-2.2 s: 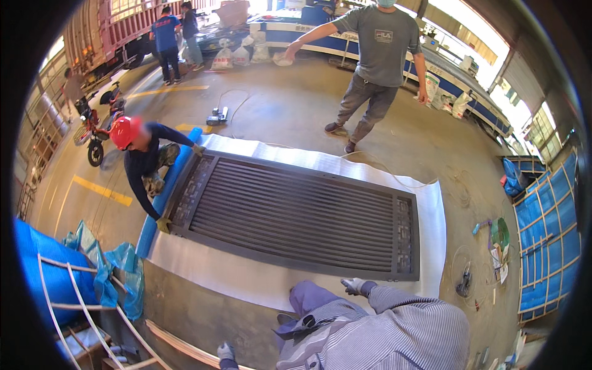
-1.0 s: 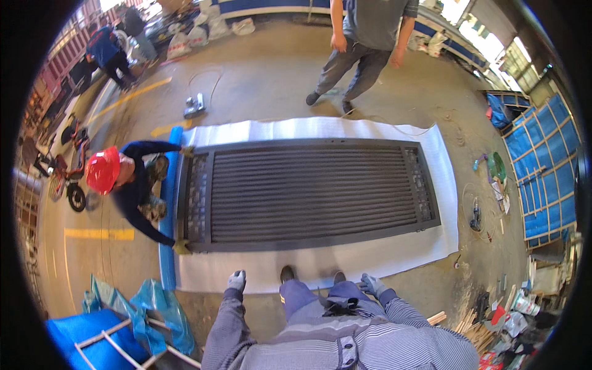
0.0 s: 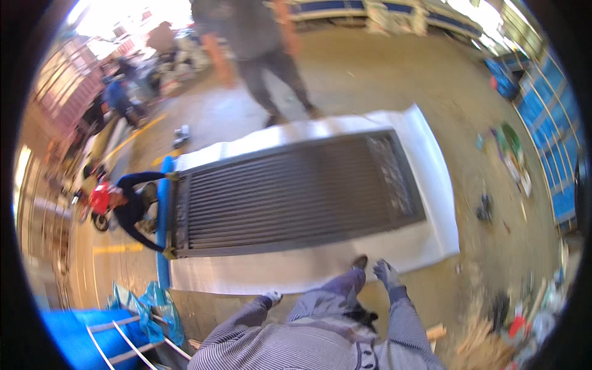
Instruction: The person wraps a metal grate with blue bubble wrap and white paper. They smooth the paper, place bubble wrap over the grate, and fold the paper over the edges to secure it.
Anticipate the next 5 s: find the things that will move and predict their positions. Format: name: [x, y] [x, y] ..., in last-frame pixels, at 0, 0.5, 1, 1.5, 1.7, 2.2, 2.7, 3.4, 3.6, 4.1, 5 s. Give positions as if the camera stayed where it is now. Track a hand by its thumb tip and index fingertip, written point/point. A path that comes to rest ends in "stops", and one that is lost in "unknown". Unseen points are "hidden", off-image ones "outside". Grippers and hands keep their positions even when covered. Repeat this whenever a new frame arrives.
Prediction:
dark metal grate panel: [291, 196] [291, 196] [291, 196] [291, 196] [291, 196] [291, 196] [291, 196] [359, 194] [360, 192] [344, 195] [358, 194]
left hand: [283, 294]/[277, 296] [357, 232]/[352, 233] [375, 285]/[371, 290] [405, 280]/[401, 285] [404, 264]/[400, 267] [411, 246]/[405, 250] [430, 240]/[416, 250] [395, 220]/[385, 237] [395, 221]/[386, 236] [386, 237]/[382, 239] [397, 222]/[391, 233]
right hand: [383, 263]/[379, 263] [442, 308]/[442, 307] [465, 211]/[464, 217] [456, 207]/[456, 213] [455, 215]/[454, 220] [456, 196]/[452, 202] [443, 193]/[441, 195] [411, 187]/[410, 190] [410, 191]/[410, 193] [396, 171]/[403, 167] [400, 160]/[398, 166]

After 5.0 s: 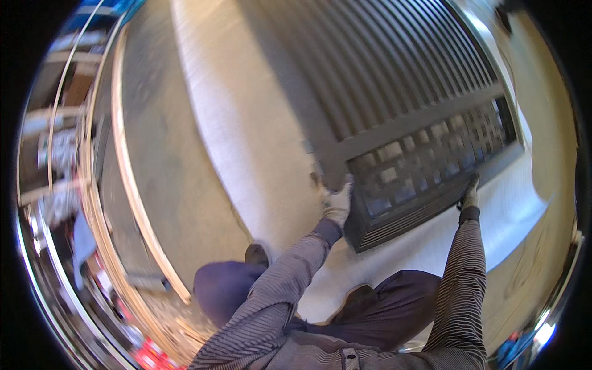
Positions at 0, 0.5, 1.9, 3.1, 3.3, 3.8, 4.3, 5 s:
dark metal grate panel: [388, 79] [400, 74] [347, 1] stops
left hand: [346, 177]/[322, 170] [360, 180]/[326, 172] [306, 167]/[296, 167] [248, 343]/[247, 331] [274, 330]/[266, 320] [297, 329]/[283, 318] [483, 347]/[464, 333] [550, 237]/[534, 232]
right hand: [474, 174]/[460, 176] [458, 192]/[448, 202] [445, 201]/[443, 212] [447, 363]/[436, 361] outside [426, 366]/[419, 364] [540, 298]/[537, 300] [558, 264]/[550, 266]

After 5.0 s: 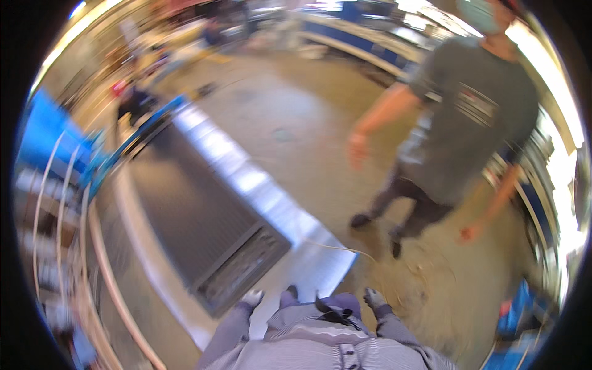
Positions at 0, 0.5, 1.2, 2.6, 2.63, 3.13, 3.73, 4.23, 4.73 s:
dark metal grate panel: [190, 211] [190, 211] [190, 211] [190, 211] [190, 211] [190, 211] [190, 211] [226, 230] [226, 228]
white and blue bubble wrap sheet: [291, 273] [291, 273] [291, 273] [291, 273] [294, 251] [269, 250] [300, 252] [278, 286] [278, 286]
thin yellowish air hose: [342, 249] [301, 231] [305, 235] [321, 203] stops
left hand: [263, 293]/[259, 294] [284, 336]/[280, 338] [295, 333]/[294, 333] [283, 250]/[267, 249] [283, 250]/[267, 249] [278, 259]/[269, 254] [283, 250]/[268, 249] stops
right hand: [364, 290]/[362, 295] [369, 270]/[369, 274] [366, 267]/[367, 272] [315, 220]/[322, 218] [311, 224]/[318, 220] [274, 260]/[267, 252] [301, 230]/[304, 229] [284, 246]/[284, 244] [287, 247]/[287, 244]

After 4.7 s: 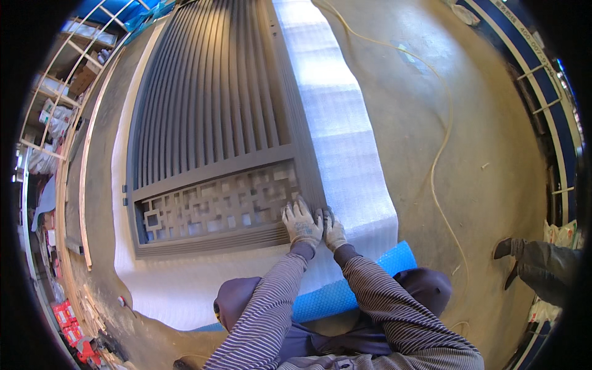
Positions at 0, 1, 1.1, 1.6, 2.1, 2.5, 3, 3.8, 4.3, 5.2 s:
dark metal grate panel: [217, 111] [171, 65] stops
left hand: [317, 213]/[296, 198] [258, 305]/[242, 289] [230, 355]/[220, 340] outside/[182, 339] [139, 324]/[144, 296] [112, 236]/[121, 218] [172, 259]/[189, 246] [69, 287]/[101, 301] unknown
right hand: [323, 216]/[327, 209] [362, 322]/[366, 310] [404, 362]/[403, 352] [419, 368]/[412, 368] outside outside outside unknown

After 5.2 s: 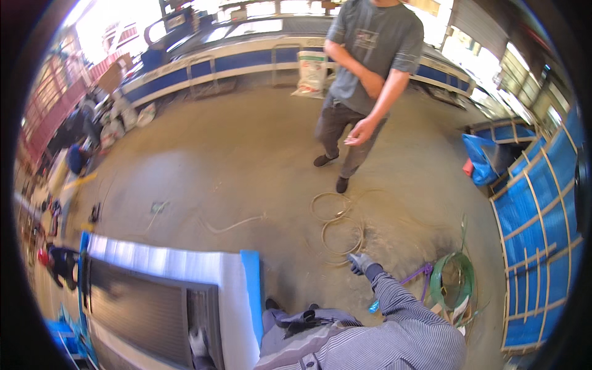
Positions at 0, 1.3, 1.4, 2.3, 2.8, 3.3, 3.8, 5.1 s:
left hand: [201, 327]/[196, 325] [132, 280]/[91, 248] [179, 299]/[158, 280] [315, 362]/[312, 361] outside [283, 363]/[275, 360] [246, 327]/[246, 324] [365, 328]/[366, 320]
right hand: [349, 255]/[351, 265] [334, 269]/[337, 275] [338, 270]/[341, 277] [329, 271]/[334, 277] [342, 282]/[347, 287] [321, 291]/[327, 283] [339, 292]/[347, 289] [368, 314]/[373, 318]

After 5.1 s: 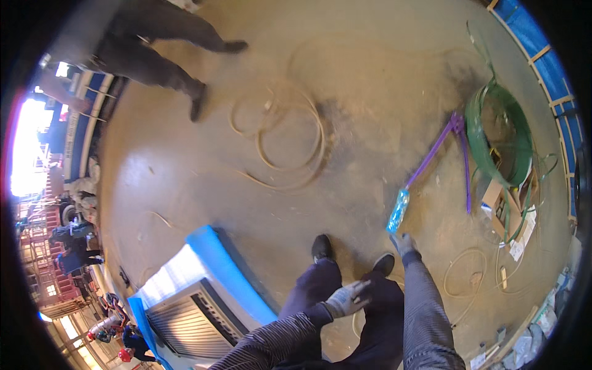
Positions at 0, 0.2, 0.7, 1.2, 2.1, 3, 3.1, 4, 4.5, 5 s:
small shiny teal plastic bundle: [398, 211] [405, 207] [328, 325] outside [341, 331] [288, 367] outside [306, 368] [314, 362] outside
left hand: [370, 301]/[372, 282] [376, 286]/[373, 260] [313, 322]/[310, 302] outside/[288, 366] outside outside outside outside outside outside/[217, 366]
right hand: [391, 236]/[402, 236] [389, 219]/[399, 219] [341, 336]/[339, 319] outside [354, 346]/[362, 329] outside/[307, 368] outside outside/[327, 369] outside/[334, 363] outside/[238, 369]

